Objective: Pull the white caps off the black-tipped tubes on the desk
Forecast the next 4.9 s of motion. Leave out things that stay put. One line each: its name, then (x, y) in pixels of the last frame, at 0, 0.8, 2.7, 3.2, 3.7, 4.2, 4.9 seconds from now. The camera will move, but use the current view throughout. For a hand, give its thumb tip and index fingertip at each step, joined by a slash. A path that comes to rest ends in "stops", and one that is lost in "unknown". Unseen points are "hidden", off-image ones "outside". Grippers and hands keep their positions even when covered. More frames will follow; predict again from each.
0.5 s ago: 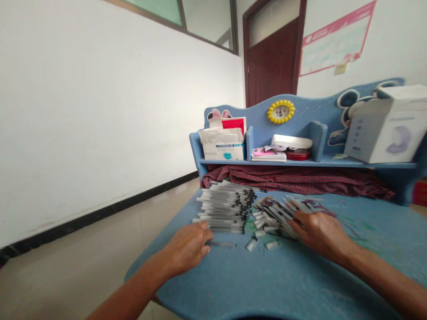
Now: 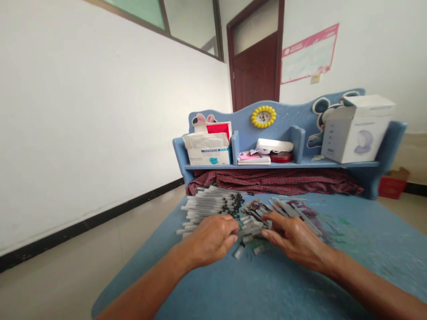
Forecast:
translucent black-tipped pen tube: (250, 228) (229, 204) (304, 230) (280, 223) hidden hidden hidden
translucent black-tipped pen tube: hidden hidden hidden hidden (212, 239) (235, 234) (265, 217)
white pen cap: hidden hidden (225, 258) (246, 253) (244, 251) stops
left hand: (235, 239)/(233, 242) (224, 209)/(222, 214) (222, 265)/(219, 276) (244, 260)/(237, 255) (205, 244)/(206, 246) (227, 238)/(226, 242) (256, 222)/(256, 227)
right hand: (265, 231)/(262, 228) (292, 205)/(299, 215) (311, 237)/(320, 246) (281, 221)/(289, 226) (277, 222)/(284, 228) (267, 227)/(276, 238) (278, 215)/(287, 230)

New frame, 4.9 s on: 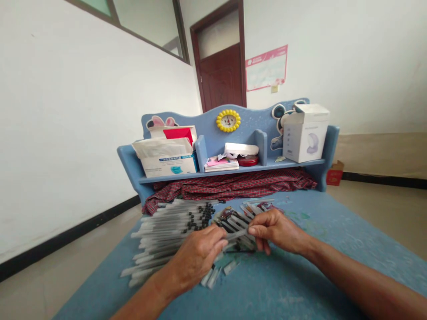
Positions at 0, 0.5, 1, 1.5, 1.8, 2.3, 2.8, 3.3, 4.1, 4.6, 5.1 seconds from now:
translucent black-tipped pen tube: (235, 235) (231, 242) (232, 242) (232, 238) (232, 239) (231, 239) (229, 239) (231, 245) (201, 230) (231, 247) (228, 240)
left hand: (225, 242)/(227, 247) (221, 247)/(223, 254) (221, 249)/(223, 255) (221, 245)/(225, 252) (221, 246)/(224, 253) (220, 246)/(223, 255) (219, 246)/(218, 256) (222, 251)/(221, 260) (192, 234)/(189, 246) (223, 253)/(223, 261) (207, 248)/(202, 262)
right hand: (247, 231)/(258, 245) (242, 233)/(257, 248) (242, 231)/(256, 244) (242, 237)/(247, 237) (241, 234)/(251, 240) (245, 239)/(249, 236) (250, 229)/(247, 230) (243, 239)/(254, 252) (261, 219)/(267, 226) (243, 246)/(243, 243) (251, 238)/(257, 249)

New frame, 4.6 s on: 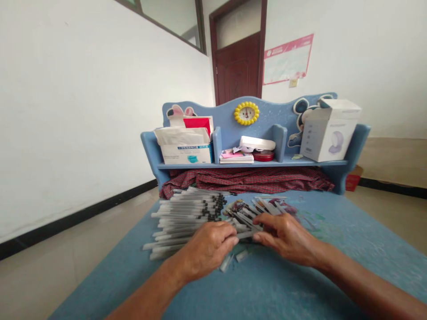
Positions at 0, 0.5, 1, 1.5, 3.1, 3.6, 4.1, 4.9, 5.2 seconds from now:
translucent black-tipped pen tube: (244, 235) (242, 227) outside (287, 227) hidden hidden hidden hidden hidden
translucent black-tipped pen tube: hidden hidden hidden hidden (217, 222) (239, 210) (239, 213) (246, 222) (247, 222)
white pen cap: hidden hidden hidden (192, 272) (213, 262) (213, 262) (213, 262) hidden hidden
left hand: (236, 239)/(236, 246) (223, 232)/(217, 245) unknown
right hand: (256, 235)/(255, 232) (265, 228)/(270, 239) (312, 310)/(310, 307) (298, 230)/(303, 239) unknown

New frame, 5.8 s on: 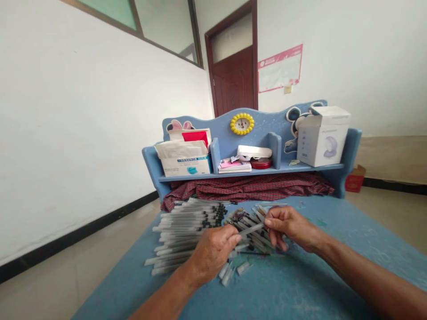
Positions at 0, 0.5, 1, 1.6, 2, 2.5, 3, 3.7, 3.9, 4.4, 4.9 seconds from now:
translucent black-tipped pen tube: (249, 230) (248, 232) (248, 231) (248, 230) (248, 230) (249, 239) (248, 238) (243, 233) (242, 231) (244, 234) (220, 221)
left hand: (237, 236)/(235, 248) (238, 238)/(233, 252) (237, 238)/(234, 251) (237, 237)/(233, 251) (237, 237)/(233, 252) (239, 245)/(235, 259) (239, 245)/(235, 258) (233, 239)/(230, 253) (233, 237)/(228, 251) (234, 240)/(230, 253) (214, 225)/(205, 238)
right hand: (264, 221)/(271, 231) (261, 223)/(268, 232) (261, 222)/(269, 233) (259, 217)/(266, 230) (259, 217)/(266, 231) (264, 235)/(266, 232) (261, 230)/(268, 235) (259, 230)/(258, 229) (257, 225)/(253, 222) (258, 228)/(259, 234) (277, 205)/(281, 208)

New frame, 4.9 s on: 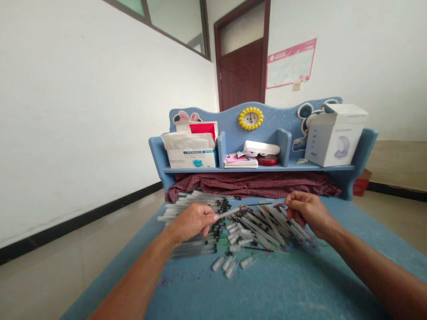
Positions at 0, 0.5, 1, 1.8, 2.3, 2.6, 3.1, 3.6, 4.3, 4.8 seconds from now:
translucent black-tipped pen tube: (225, 214) (240, 222) (251, 237) (262, 245) (314, 218) (265, 213) hidden hidden hidden hidden
translucent black-tipped pen tube: hidden hidden hidden hidden hidden hidden hidden (207, 246) (220, 241) (237, 237)
white pen cap: hidden hidden hidden (244, 246) (196, 237) hidden hidden hidden hidden hidden
thin pen refill: (266, 204) (260, 226) hidden hidden hidden hidden hidden hidden hidden hidden
left hand: (220, 218)/(210, 230) (235, 227)/(227, 239) (245, 244)/(240, 252) (254, 255)/(237, 265) (208, 241)/(195, 257) (248, 226)/(244, 228) (206, 243)/(204, 246) (194, 260)/(195, 261) (208, 248)/(207, 252) (230, 244)/(231, 250)
right hand: (284, 202)/(287, 205) (271, 229)/(275, 234) (265, 238)/(269, 243) (285, 250)/(294, 258) (316, 227)/(328, 239) (269, 215)/(273, 220) (269, 220)/(276, 225) (268, 220)/(273, 227) (258, 227)/(266, 236) (243, 235)/(255, 247)

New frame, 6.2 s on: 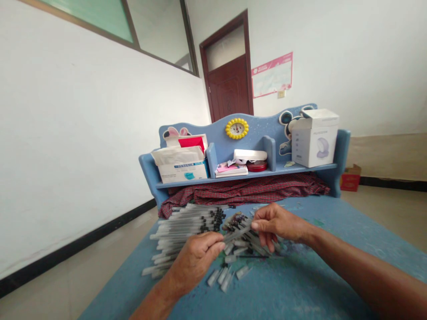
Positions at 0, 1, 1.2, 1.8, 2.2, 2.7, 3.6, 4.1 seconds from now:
left hand: (223, 243)/(225, 253) (223, 245)/(222, 258) (223, 245)/(222, 257) (224, 245)/(221, 259) stops
right hand: (250, 226)/(259, 235) (249, 222)/(258, 232) (249, 228)/(254, 227) (248, 225)/(256, 232) (248, 222)/(257, 233) (251, 223)/(255, 220) (260, 225)/(262, 229) (251, 228)/(263, 237)

